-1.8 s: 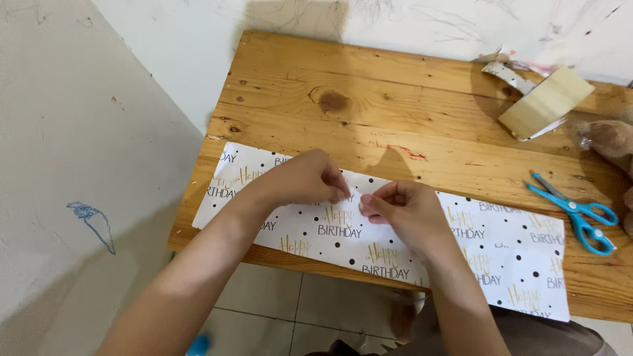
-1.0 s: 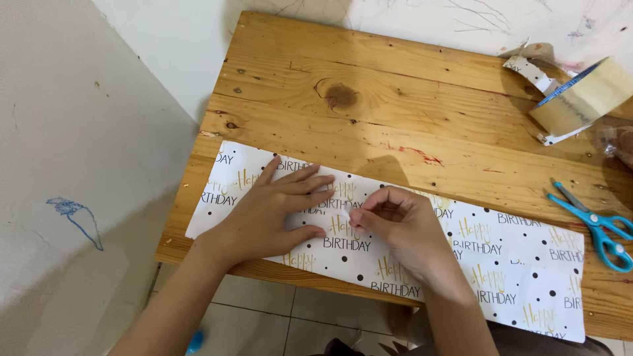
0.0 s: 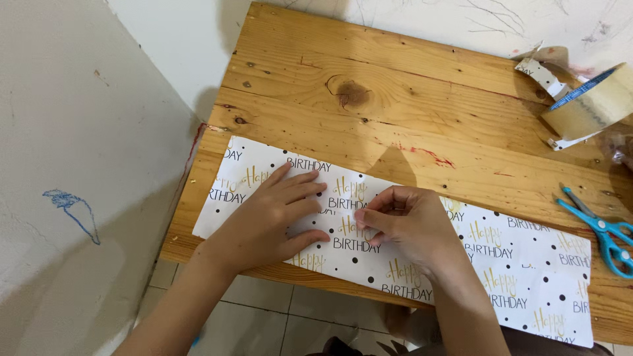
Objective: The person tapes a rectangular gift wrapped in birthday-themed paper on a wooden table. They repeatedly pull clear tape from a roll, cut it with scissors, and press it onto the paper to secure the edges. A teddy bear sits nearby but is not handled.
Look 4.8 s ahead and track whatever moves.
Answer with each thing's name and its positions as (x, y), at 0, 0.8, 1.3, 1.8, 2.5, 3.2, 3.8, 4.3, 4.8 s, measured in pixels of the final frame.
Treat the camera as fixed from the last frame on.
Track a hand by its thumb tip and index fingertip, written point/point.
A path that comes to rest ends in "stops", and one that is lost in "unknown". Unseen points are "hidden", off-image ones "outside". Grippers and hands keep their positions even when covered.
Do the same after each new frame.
clear tape roll with blue core: (591, 102) (591, 102) (591, 102) (591, 102) (557, 110) (547, 127) (505, 160) (487, 157) (466, 168)
piece of clear tape: (354, 212) (351, 213) (351, 216) (377, 221) hidden hidden hidden hidden hidden
left hand: (324, 242)/(318, 213) (323, 236)/(336, 216) (323, 235)/(341, 217) (323, 241)/(366, 212) (559, 197)/(562, 154) (540, 175)/(509, 105) (468, 191)/(478, 136) (477, 141)/(472, 126) (442, 135)/(435, 140)
right hand: (358, 215)/(364, 216) (359, 214)/(365, 218) (353, 224)/(387, 229) (391, 220)/(409, 223) (584, 121)/(612, 112) (600, 134)/outside (532, 207)/(549, 144) (505, 199)/(532, 154) (490, 204)/(516, 143)

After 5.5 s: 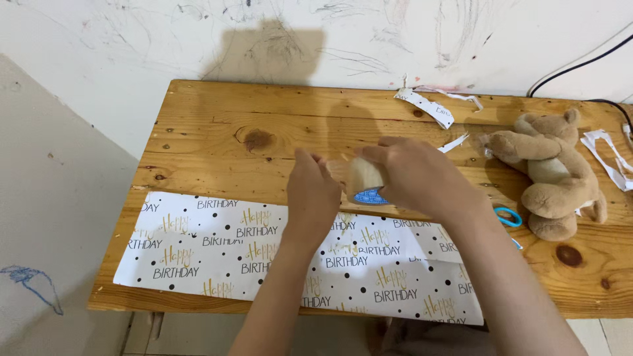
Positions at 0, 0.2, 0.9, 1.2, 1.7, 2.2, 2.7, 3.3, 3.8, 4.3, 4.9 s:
clear tape roll with blue core: (369, 180) (372, 180) (398, 172) (399, 173) (401, 171) (398, 171) (402, 167) (401, 167) (399, 168) (398, 168) (396, 164)
blue scissors: (504, 217) (504, 217) (479, 215) (482, 214) (505, 188) (426, 218) (408, 230) (382, 207) (377, 196) (375, 198) (374, 192)
left hand: (324, 161)/(320, 167) (325, 163)/(319, 167) (352, 164)/(343, 159) (350, 161)/(347, 161) (353, 161)/(350, 160) (351, 162)/(348, 161) (349, 169)/(343, 155) (350, 167)/(341, 158) (347, 165)/(337, 158) (344, 167)/(338, 157) (344, 161)/(335, 154)
right hand: (388, 189)/(359, 149) (381, 181)/(364, 150) (491, 226)/(497, 223) (497, 231)/(503, 227) (502, 216)/(514, 210) (418, 237)/(421, 239) (430, 235)/(421, 264) (387, 212)/(383, 239) (381, 200)/(377, 226) (373, 210)/(375, 227) (376, 200)/(380, 221)

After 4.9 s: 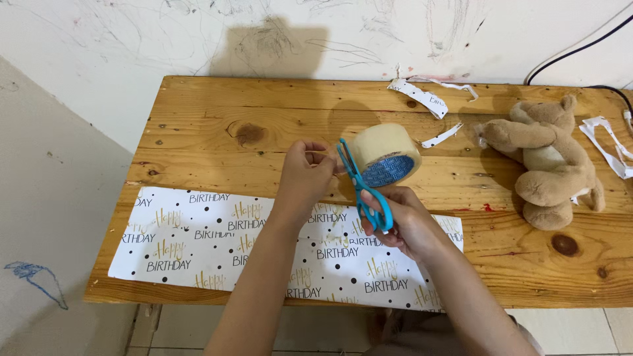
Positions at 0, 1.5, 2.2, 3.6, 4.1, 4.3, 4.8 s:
clear tape roll with blue core: (385, 155) (328, 126) stops
blue scissors: (360, 184) (423, 177) (408, 180) stops
piece of clear tape: hidden (326, 184) (319, 214) (291, 233) (291, 231) (288, 230) (296, 233)
left hand: (333, 153)/(325, 147) (309, 185)/(318, 181) (280, 198)/(270, 190) (276, 236)/(279, 221) (274, 244)/(283, 221) (279, 235)/(275, 219) (287, 237)/(267, 225)
right hand: (364, 192)/(369, 213) (429, 190)/(439, 187) (331, 217)/(341, 206) (299, 239)/(318, 231) (295, 237)/(314, 231) (294, 240)/(323, 230) (306, 234)/(333, 227)

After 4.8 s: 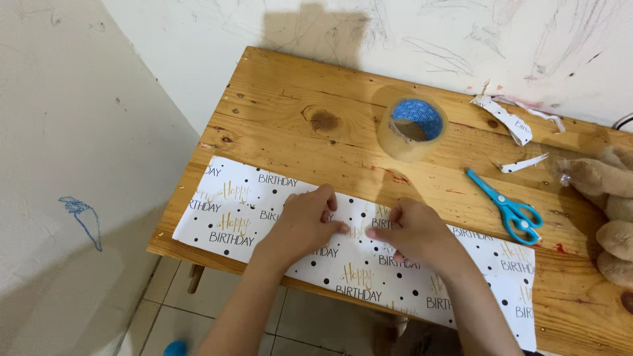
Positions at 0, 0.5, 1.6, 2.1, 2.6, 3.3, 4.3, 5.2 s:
clear tape roll with blue core: (412, 129) (411, 125) (301, 125) (301, 135) (309, 133) (315, 133) (356, 176) (372, 195)
left hand: (350, 231)/(331, 214) (306, 217)/(306, 213) (281, 181)/(252, 143) (254, 167)/(242, 147) (262, 197)/(277, 187) (229, 197)/(210, 158) (276, 161)/(300, 146) (355, 169)/(363, 176)
right hand: (367, 232)/(394, 229) (443, 146)/(433, 121) (315, 170)/(309, 158) (319, 164)/(312, 160) (336, 155)/(322, 153) (329, 179)/(321, 166) (383, 219)/(401, 151) (380, 229)/(412, 152)

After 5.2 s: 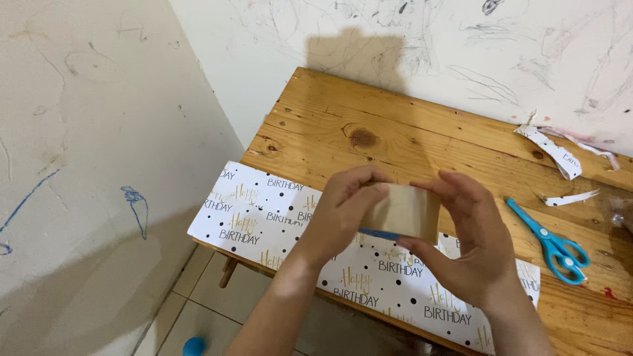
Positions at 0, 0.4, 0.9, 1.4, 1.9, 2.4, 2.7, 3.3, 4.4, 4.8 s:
clear tape roll with blue core: (399, 213) (404, 215) (410, 221) (422, 237) (417, 239) (440, 201) (447, 197) stops
left hand: (385, 187)/(392, 195) (351, 172)/(371, 187) (379, 199)/(391, 200) (404, 215)/(410, 210) (403, 218)/(393, 216) (408, 189)/(411, 174) (413, 188)/(412, 179) (411, 183)/(407, 181) (395, 187)/(391, 176) (410, 187)/(408, 182)
right hand: (404, 247)/(442, 176) (413, 269)/(430, 192) (420, 258)/(438, 202) (435, 270)/(448, 207) (433, 278)/(443, 211) (431, 239)/(453, 198) (428, 237)/(446, 202) (423, 237)/(443, 203) (425, 235)/(444, 199) (426, 234)/(443, 197)

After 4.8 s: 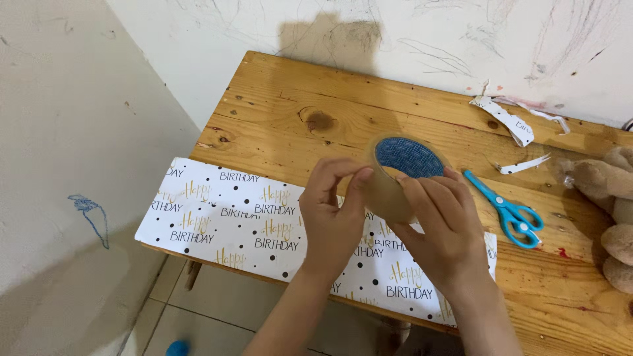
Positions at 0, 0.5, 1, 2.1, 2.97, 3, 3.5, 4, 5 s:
clear tape roll with blue core: (405, 179) (400, 188) (405, 192) (412, 187) (407, 197) (407, 197) (408, 196) (406, 192) (406, 188)
blue scissors: (502, 206) (502, 206) (502, 206) (502, 206) (498, 205) (496, 206) (511, 199) (493, 132) (443, 114)
left hand: (369, 172)/(367, 167) (361, 172)/(360, 172) (376, 177)/(369, 177) (376, 146)/(372, 131) (406, 169)/(410, 134) (407, 171)/(411, 134) (407, 169)/(425, 118) (402, 168)/(426, 116) (401, 163)/(423, 111)
right hand: (391, 218)/(402, 179) (392, 228)/(401, 174) (397, 222)/(410, 172) (424, 189)/(424, 198) (499, 215)/(506, 213) (507, 221)/(516, 218) (536, 234)/(540, 220) (515, 170)/(512, 148) (461, 147)/(469, 128)

